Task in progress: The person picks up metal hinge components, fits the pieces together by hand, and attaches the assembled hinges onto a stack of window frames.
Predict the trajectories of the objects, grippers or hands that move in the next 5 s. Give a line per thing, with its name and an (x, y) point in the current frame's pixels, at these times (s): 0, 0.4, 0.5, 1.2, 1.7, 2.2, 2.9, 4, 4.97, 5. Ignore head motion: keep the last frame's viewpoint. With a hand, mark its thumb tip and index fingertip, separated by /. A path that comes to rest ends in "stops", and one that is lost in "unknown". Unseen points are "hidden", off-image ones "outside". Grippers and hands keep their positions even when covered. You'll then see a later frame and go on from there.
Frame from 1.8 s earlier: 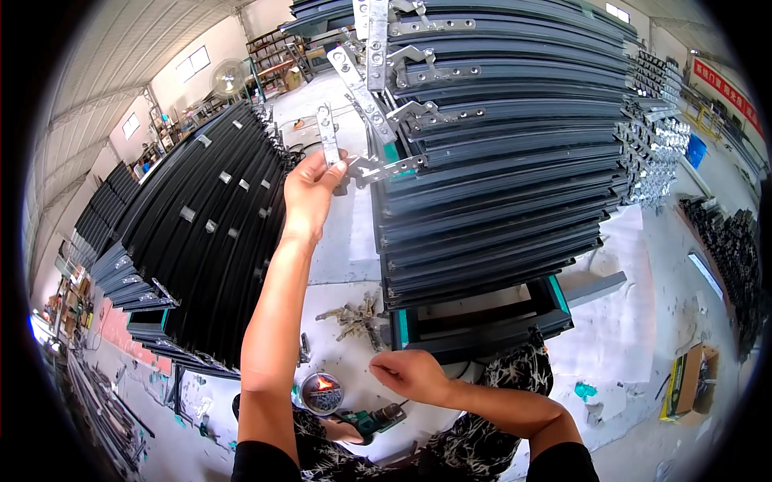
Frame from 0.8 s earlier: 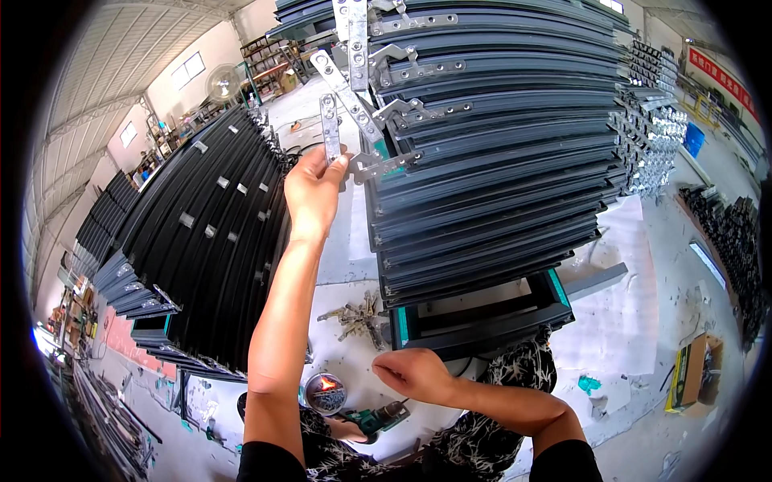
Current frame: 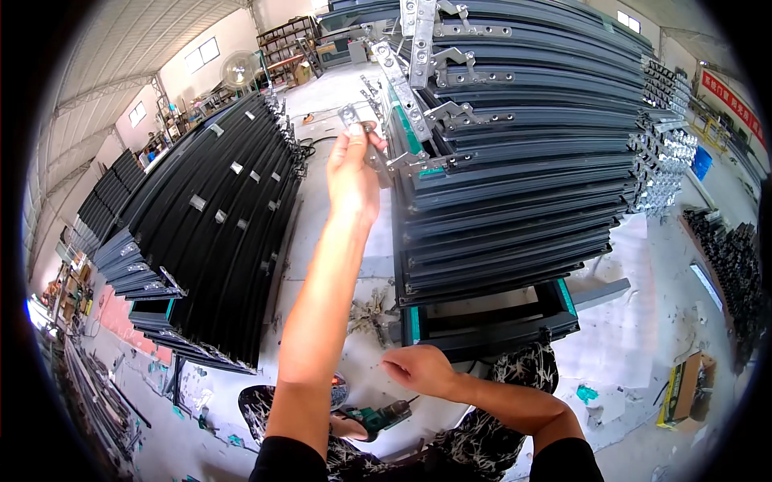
silver folding metal hinge: (388, 163) (391, 163) (401, 158) (432, 154) (426, 157) stops
left hand: (358, 124)/(370, 125) (379, 162)/(377, 165) (390, 157)/(388, 165) (417, 164)/(410, 152) (392, 120)/(386, 129) (381, 107)/(391, 111) (373, 105)/(386, 115) (405, 168)/(405, 166) (413, 174)/(415, 166) (413, 173)/(415, 165)
right hand: (388, 369)/(388, 365) (403, 388)/(405, 385) (409, 395)/(412, 393) (405, 394)/(412, 393) (414, 387)/(421, 386) (411, 394)/(417, 392) (426, 394)/(431, 392) (493, 182)/(500, 159) (484, 173)/(494, 160) (484, 174)/(494, 161)

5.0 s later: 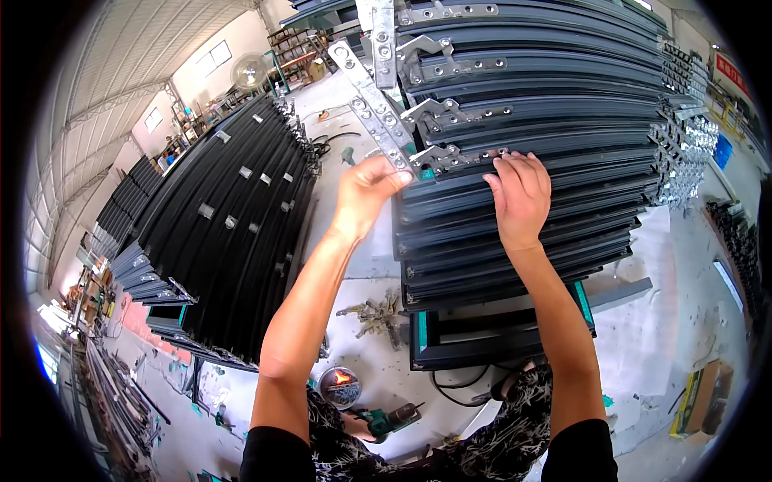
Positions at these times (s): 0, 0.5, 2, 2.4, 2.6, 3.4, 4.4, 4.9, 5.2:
silver folding metal hinge: (420, 157) (418, 159) (418, 162) (419, 162) (419, 162) (419, 162) (419, 162) (406, 165) (409, 164)
left hand: (409, 178)/(412, 169) (370, 98)/(381, 90) (375, 120)/(393, 131) (374, 162)/(384, 158) (376, 166)/(389, 155) (400, 193)/(403, 183) (400, 191)/(401, 182) (372, 119)/(388, 117) (372, 129)/(386, 126)
right hand: (490, 176)/(500, 162) (491, 176)/(501, 162) (495, 178)/(500, 164) (501, 178)/(510, 164) (632, 139)/(631, 135) (661, 135)/(657, 136) stops

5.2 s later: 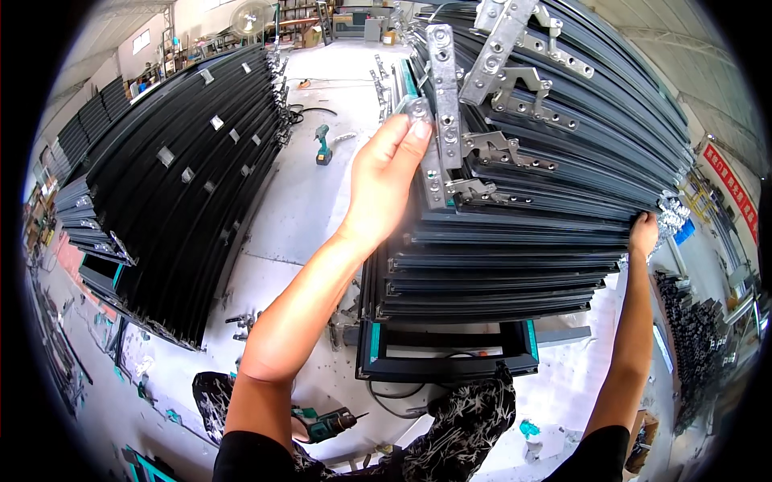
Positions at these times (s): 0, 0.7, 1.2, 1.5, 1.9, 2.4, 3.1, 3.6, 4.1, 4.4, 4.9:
left hand: (423, 133)/(433, 133) (463, 232)/(423, 181) (450, 225)/(416, 180) (433, 220)/(412, 183) (417, 183)/(413, 193) (397, 124)/(402, 121) (393, 98)/(403, 97) (388, 89)/(413, 91) (418, 57)/(420, 53) (424, 73)/(430, 83) (423, 83)/(423, 96)
right hand: (646, 213)/(647, 212) (663, 212)/(656, 214) (660, 211)/(651, 214) (649, 218)/(649, 215) (646, 214)/(643, 214) (650, 204)/(654, 204) (648, 208)/(651, 207) (644, 209)/(645, 210) (645, 208)/(647, 207) stops

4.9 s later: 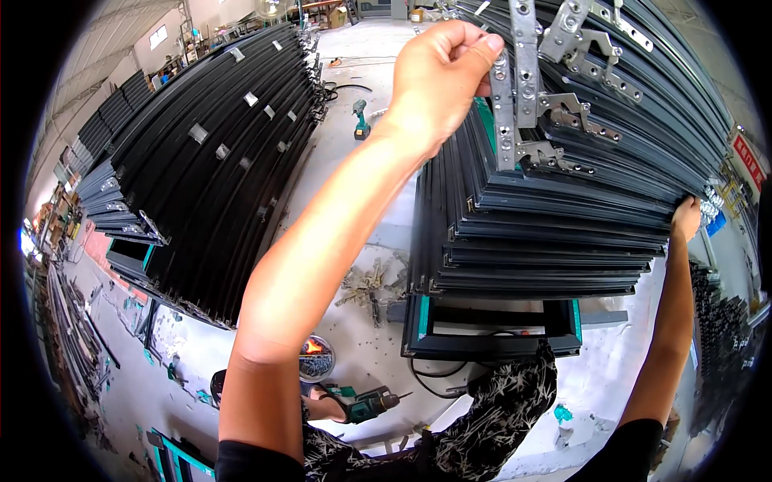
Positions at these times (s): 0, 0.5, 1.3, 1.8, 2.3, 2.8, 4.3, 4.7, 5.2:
silver folding metal hinge: hidden hidden hidden hidden hidden (341, 322) (393, 227) (390, 201) (384, 191)
left hand: (504, 42)/(501, 55) (277, 391)/(352, 401) outside (323, 310)/(330, 315) (353, 307)/(348, 300) (341, 334)/(339, 339) (371, 226)/(376, 220) (369, 188)/(376, 189) (364, 182)/(370, 181)
right hand: (692, 197)/(692, 196) (684, 228)/(688, 223) (451, 398)/(453, 391) (445, 399)/(447, 390) (445, 407)/(452, 401) (431, 396)/(434, 386) (466, 319)/(440, 328) (466, 326)/(439, 337) (461, 332)/(435, 343)

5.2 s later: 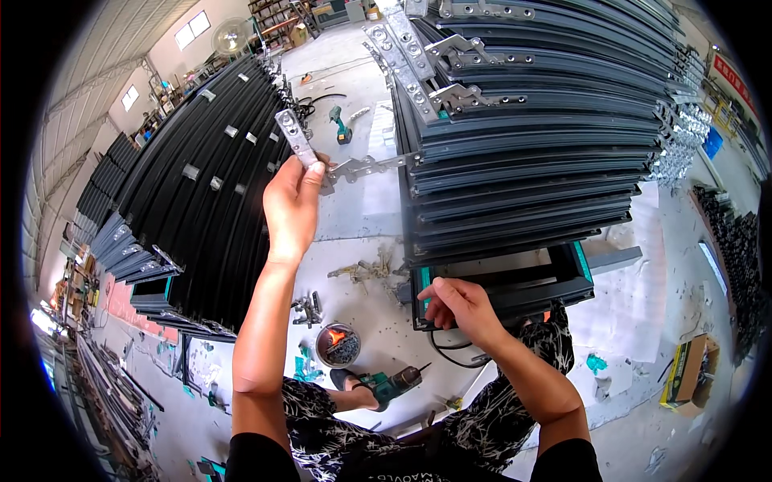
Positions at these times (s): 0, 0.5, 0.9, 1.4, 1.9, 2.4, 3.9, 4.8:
silver folding metal hinge: (335, 170) (334, 173) (342, 167) (410, 148) stops
silver folding metal hinge: hidden hidden hidden hidden hidden hidden (369, 329) (393, 330)
left hand: (317, 167)/(323, 166) (315, 168)/(322, 166) (327, 159)/(334, 158) (398, 137)/(405, 137) (354, 266)/(355, 267) (377, 283)/(377, 279) (354, 331)/(364, 334) (361, 337)/(376, 361)
right hand: (440, 280)/(422, 299) (449, 283)/(431, 302) (443, 287)/(427, 307) (409, 317)/(407, 327) (437, 356)/(438, 355) (448, 362)/(449, 360) (435, 382)/(436, 373) (414, 335)/(426, 335)

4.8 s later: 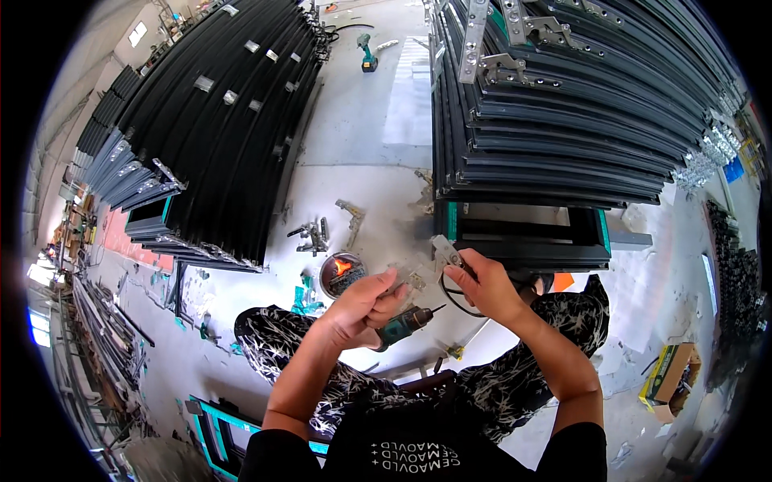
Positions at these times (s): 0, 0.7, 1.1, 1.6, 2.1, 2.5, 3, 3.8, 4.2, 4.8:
silver folding metal hinge: (428, 263) (463, 232) (474, 242) (389, 121) (403, 107) (468, 106) (458, 111) stops
silver folding metal hinge: hidden hidden hidden (407, 281) (407, 281) (407, 281) (407, 281) (401, 264) (433, 254) (456, 246)
left hand: (390, 268)/(402, 296) (469, 275)/(444, 237) (467, 244)/(467, 225) (396, 125)/(391, 118) (416, 115)/(410, 109) (467, 108)/(457, 89) (377, 239)/(376, 242) (394, 270)/(390, 267) (413, 258)/(416, 258) (432, 252)/(437, 241)
right hand: (448, 272)/(459, 273) (484, 252)/(467, 270) (477, 263)/(450, 305) (466, 277)/(444, 305) (466, 280)/(446, 304) (456, 289)/(442, 308) (463, 313)/(455, 321) (460, 298)/(455, 303) (448, 262)/(454, 246) (486, 230)/(478, 239)

